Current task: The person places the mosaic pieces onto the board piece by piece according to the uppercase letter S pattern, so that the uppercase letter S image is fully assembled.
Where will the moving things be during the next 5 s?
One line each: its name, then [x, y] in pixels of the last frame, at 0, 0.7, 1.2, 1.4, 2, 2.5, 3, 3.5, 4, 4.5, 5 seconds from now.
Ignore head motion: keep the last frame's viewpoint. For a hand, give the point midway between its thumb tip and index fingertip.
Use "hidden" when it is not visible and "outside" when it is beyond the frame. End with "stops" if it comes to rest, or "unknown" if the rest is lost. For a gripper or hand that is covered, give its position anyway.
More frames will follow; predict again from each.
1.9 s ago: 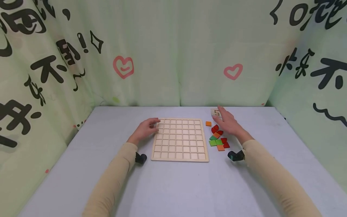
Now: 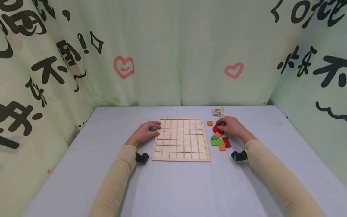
red quarter-circle tile: [217, 127] [217, 124] [218, 124] [216, 122] [202, 119] [191, 123] [187, 125] stops
right hand: [220, 125] [219, 124] [219, 124] [217, 123] [204, 119] [194, 123] [190, 125] [190, 125] [190, 126] [190, 126] [199, 120]

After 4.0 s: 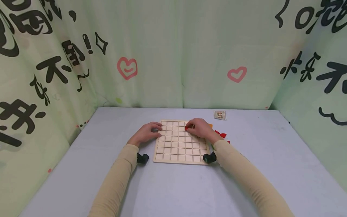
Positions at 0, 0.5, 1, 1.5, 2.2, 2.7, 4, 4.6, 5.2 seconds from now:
orange square tile: [211, 125] [211, 125] [211, 125] [211, 125] [209, 126] [209, 126] [208, 123] [202, 122] [195, 123]
right hand: [191, 128] [191, 128] [201, 123] [216, 123] [214, 126] [214, 126] [212, 123] [206, 121] [199, 122]

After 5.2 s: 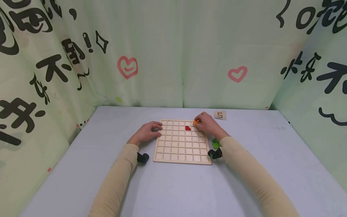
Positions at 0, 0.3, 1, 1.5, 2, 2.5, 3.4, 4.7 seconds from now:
orange square tile: [195, 122] [192, 123] [184, 126] [182, 127] stops
right hand: [199, 122] [195, 122] [188, 125] [186, 127] [185, 127] [185, 127] [210, 125] [215, 125]

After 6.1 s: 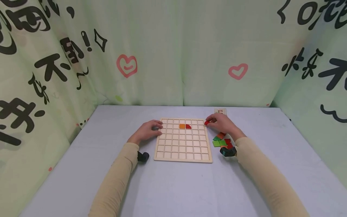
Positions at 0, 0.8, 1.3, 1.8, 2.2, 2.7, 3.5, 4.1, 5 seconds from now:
red quarter-circle tile: [207, 122] [184, 123] [178, 125] stops
right hand: [211, 122] [188, 123] [182, 125] [180, 125] [180, 126] [180, 126] [186, 122] [210, 128] [219, 142]

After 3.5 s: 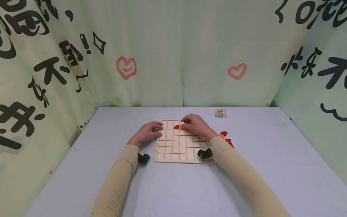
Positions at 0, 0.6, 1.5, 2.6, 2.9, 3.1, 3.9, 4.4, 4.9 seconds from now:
light green square tile: [217, 144] [217, 144] [216, 142] [211, 132] [202, 132] [197, 133] [182, 131] [179, 131] [176, 131]
right hand: [186, 123] [210, 129] [219, 142] [214, 132] [206, 131] [201, 132] [186, 132] [183, 131] [180, 131]

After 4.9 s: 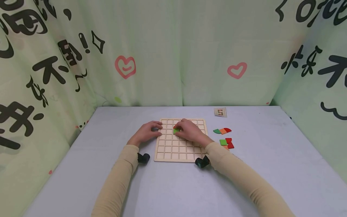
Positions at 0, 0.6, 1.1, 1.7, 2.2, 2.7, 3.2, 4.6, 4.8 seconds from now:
teal quarter-circle tile: [217, 131] [217, 131] [217, 131] [217, 131] [217, 130] [213, 131] [214, 133] [207, 128] [201, 129]
right hand: [180, 131] [180, 130] [181, 130] [195, 128] [217, 130] [216, 131] [217, 133] [210, 129] [204, 130]

